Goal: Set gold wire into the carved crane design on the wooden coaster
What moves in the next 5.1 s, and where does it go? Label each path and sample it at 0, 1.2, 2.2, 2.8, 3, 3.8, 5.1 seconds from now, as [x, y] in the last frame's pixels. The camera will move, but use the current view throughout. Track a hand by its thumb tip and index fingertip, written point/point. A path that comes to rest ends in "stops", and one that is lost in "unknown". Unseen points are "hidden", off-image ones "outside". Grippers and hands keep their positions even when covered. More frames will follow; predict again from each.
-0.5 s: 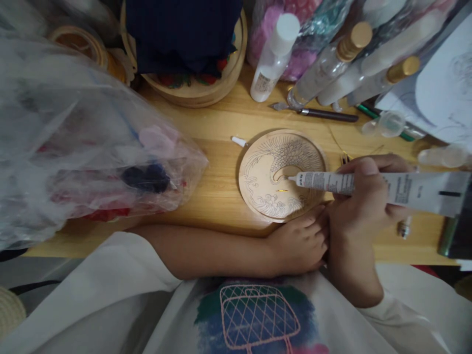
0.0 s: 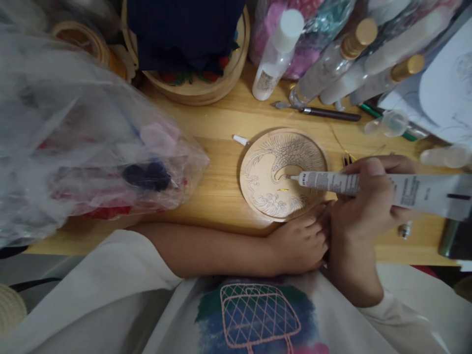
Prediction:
white glue tube: [389, 189] [386, 187] [383, 195] [377, 200] [379, 198] [381, 198] [382, 194]
left hand: [331, 256]/[330, 230] [331, 256]/[329, 228] [331, 253]/[331, 229] [329, 250]/[326, 234] [330, 252]/[327, 233] [330, 252]/[327, 231] [331, 251]/[337, 220]
right hand: [364, 166]/[346, 177] [366, 163]/[349, 178] [371, 166]/[347, 181] [366, 173]/[335, 183] [367, 168]/[345, 185] [370, 173]/[348, 183] [374, 175]/[356, 185]

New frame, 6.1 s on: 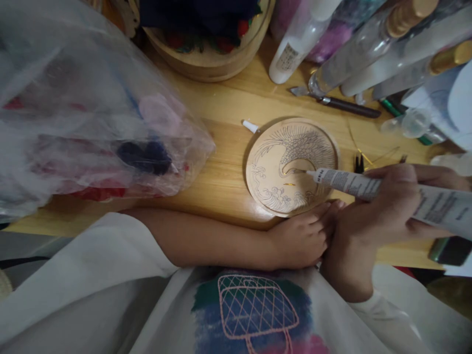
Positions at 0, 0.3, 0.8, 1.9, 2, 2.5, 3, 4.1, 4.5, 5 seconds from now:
white glue tube: [400, 196] [399, 195] [398, 196] [404, 197] [405, 196] [405, 196] [403, 196] [422, 186] [404, 177] [414, 176]
left hand: [330, 250]/[340, 221] [330, 248]/[328, 226] [328, 250]/[327, 227] [329, 250]/[329, 224] [329, 251]/[330, 223] [329, 251]/[329, 225] [329, 250]/[326, 228] [328, 257]/[329, 224] [331, 260]/[306, 253] [246, 131]/[248, 125]
right hand: [395, 170]/[377, 183] [391, 169]/[373, 186] [391, 169]/[375, 195] [402, 167]/[384, 190] [401, 170]/[382, 192] [405, 169]/[385, 195] [390, 167]/[372, 188] [411, 163]/[407, 179] [455, 137]/[427, 162] [460, 136]/[460, 170]

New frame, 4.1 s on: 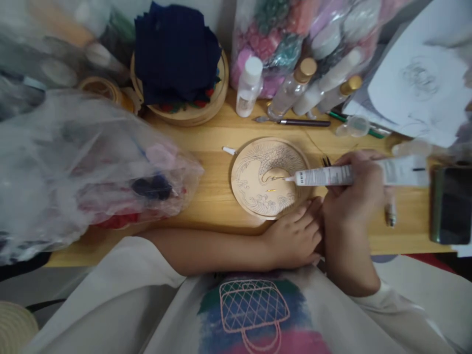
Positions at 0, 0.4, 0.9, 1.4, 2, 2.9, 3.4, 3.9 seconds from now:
white glue tube: [361, 174] [348, 169] [355, 167] [350, 169] [349, 174] [340, 175] [356, 173] [359, 172]
small white glue cap: [229, 150] [229, 150] [233, 152] [253, 172] [345, 199] [332, 198] [311, 192] [301, 186]
left hand: [324, 253]/[320, 221] [315, 250]/[295, 249] [226, 155]/[229, 149] [253, 175]/[251, 166] [334, 197]/[334, 192] [334, 196]/[320, 193] [302, 190]/[309, 186] [292, 185]/[295, 181]
right hand: [349, 158]/[350, 170] [370, 135]/[358, 156] [378, 133]/[379, 158] [373, 135]/[372, 159] [386, 146]/[355, 164] [366, 146]/[344, 164] [380, 143]/[349, 163] [381, 141]/[346, 164]

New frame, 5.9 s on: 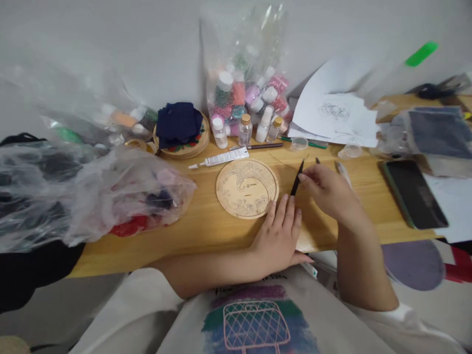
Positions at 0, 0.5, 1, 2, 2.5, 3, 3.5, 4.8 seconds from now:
black tweezers: [297, 179] [281, 195] [293, 163] [272, 183] [264, 187] [264, 185] [265, 185] [269, 185]
left hand: [313, 262]/[299, 212] [309, 254]/[301, 216] [322, 256]/[315, 213] [321, 236]/[315, 221] stops
right hand: [298, 176]/[298, 180] [277, 191]/[274, 184] [284, 193]/[278, 160] [258, 192]/[254, 189] [252, 194]/[247, 191] [251, 193]/[248, 192] [253, 193]/[249, 192] [255, 194]/[253, 192]

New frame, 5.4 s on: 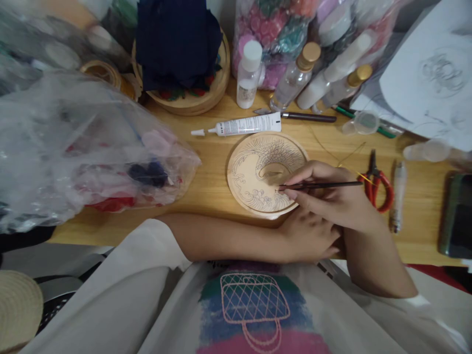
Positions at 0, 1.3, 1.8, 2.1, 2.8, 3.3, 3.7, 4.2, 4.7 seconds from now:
black tweezers: [319, 185] [318, 187] [333, 184] [335, 189] [341, 194] [360, 184] [351, 191] [353, 195] [350, 195]
short gold wire piece: [277, 189] [276, 186] [279, 185] [283, 188] [286, 192] [280, 187] [282, 189] [289, 188] [289, 188]
left hand: [342, 246]/[330, 228] [271, 188]/[268, 192] [280, 192]/[276, 191] [284, 194]/[280, 196] [289, 200]/[287, 203] [280, 186]/[281, 193] [287, 189]/[280, 192] [295, 197]/[286, 199] [295, 198]/[284, 199]
right hand: [286, 194]/[287, 190] [287, 195]/[287, 192] [291, 191]/[296, 187] [291, 194]/[297, 188] [295, 199]/[304, 193] [313, 187]/[319, 180] [302, 197]/[313, 191] [302, 196]/[315, 191] [300, 197]/[311, 193]

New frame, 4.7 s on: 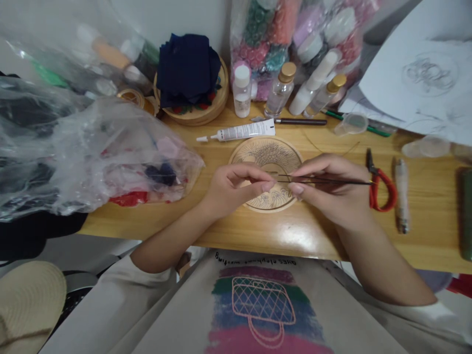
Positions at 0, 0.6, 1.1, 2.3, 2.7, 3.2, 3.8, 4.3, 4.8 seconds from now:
black tweezers: [326, 180] [321, 189] [321, 184] [321, 183] [319, 184] [321, 187] [323, 189] [321, 190] [314, 195]
left hand: [280, 186]/[272, 189] [278, 181]/[269, 184] [273, 181]/[273, 185] [271, 180]/[270, 184] [269, 178]/[267, 183] [264, 172]/[263, 178] [274, 175]/[270, 179] [272, 177]/[269, 182] [266, 177]/[266, 182]
right hand: [284, 185]/[293, 180] [283, 189]/[285, 181] [282, 184]/[288, 182] [283, 183]/[288, 181] [282, 184]/[287, 180] [281, 187]/[286, 180] [285, 190]/[287, 183] [285, 192]/[287, 184] [281, 195]/[280, 187]

